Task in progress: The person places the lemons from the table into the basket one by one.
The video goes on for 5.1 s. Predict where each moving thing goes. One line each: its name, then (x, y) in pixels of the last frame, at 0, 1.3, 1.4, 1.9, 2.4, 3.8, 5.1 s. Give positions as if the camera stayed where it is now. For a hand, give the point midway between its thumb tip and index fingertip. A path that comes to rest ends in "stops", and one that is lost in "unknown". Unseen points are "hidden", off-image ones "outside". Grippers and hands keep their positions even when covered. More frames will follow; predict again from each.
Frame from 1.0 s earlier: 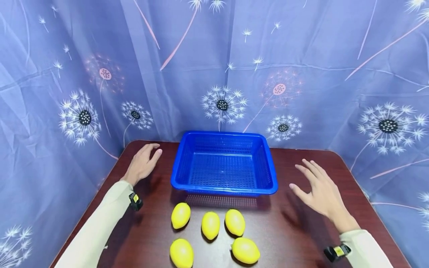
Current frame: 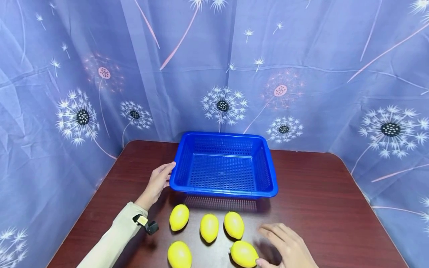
yellow lemon: (244, 254) (243, 255) (243, 255) (248, 253) (255, 232) (233, 148) (219, 144)
right hand: (256, 246) (246, 256) (246, 257) (250, 255) (259, 235) (238, 148) (222, 144)

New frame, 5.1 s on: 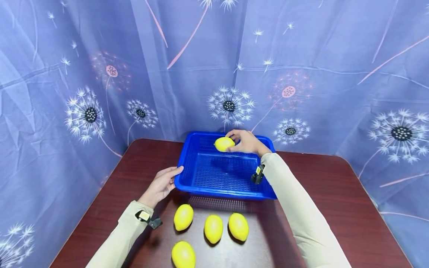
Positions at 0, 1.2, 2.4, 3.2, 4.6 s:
yellow lemon: (225, 144) (222, 157) stops
right hand: (228, 144) (225, 156) (245, 174) (246, 221) (239, 228)

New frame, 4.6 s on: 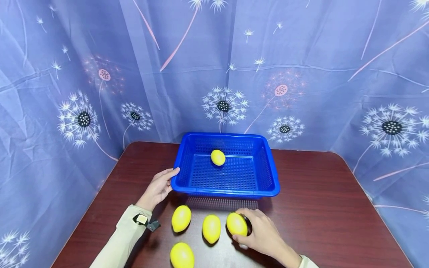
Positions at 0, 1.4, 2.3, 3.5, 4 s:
yellow lemon: (237, 226) (248, 209) (245, 161) (237, 150) (237, 155)
right hand: (236, 226) (248, 209) (246, 161) (238, 151) (238, 156)

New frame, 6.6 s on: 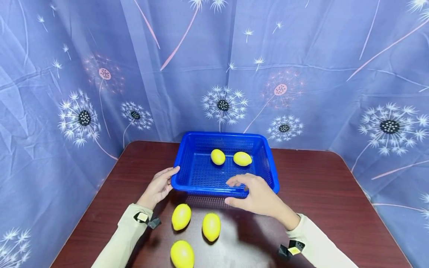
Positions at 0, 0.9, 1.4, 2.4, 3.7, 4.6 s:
yellow lemon: (211, 226) (211, 226) (211, 226) (213, 226) (212, 210) (212, 170)
right hand: (228, 193) (212, 224) (210, 226) (211, 227) (211, 210) (211, 170)

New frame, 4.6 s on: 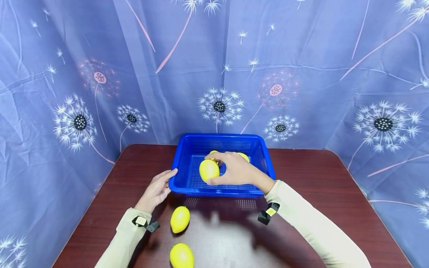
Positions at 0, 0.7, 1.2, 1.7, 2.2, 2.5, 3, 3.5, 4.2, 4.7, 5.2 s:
yellow lemon: (209, 171) (207, 159) (206, 156) (205, 156) (204, 159) (204, 161) (205, 165) stops
right hand: (208, 171) (207, 160) (205, 156) (205, 156) (203, 159) (203, 160) (204, 163) (203, 155) (207, 163) (207, 184) (198, 215)

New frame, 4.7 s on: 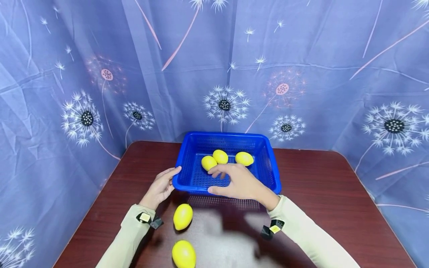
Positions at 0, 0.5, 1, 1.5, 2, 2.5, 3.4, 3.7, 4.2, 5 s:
yellow lemon: (184, 255) (184, 255) (184, 255) (184, 255) (184, 255) (184, 256) (185, 253) (186, 246) (192, 229) (209, 193)
right hand: (211, 183) (202, 214) (192, 240) (187, 250) (184, 254) (184, 256) (184, 253) (186, 247) (192, 232) (210, 193)

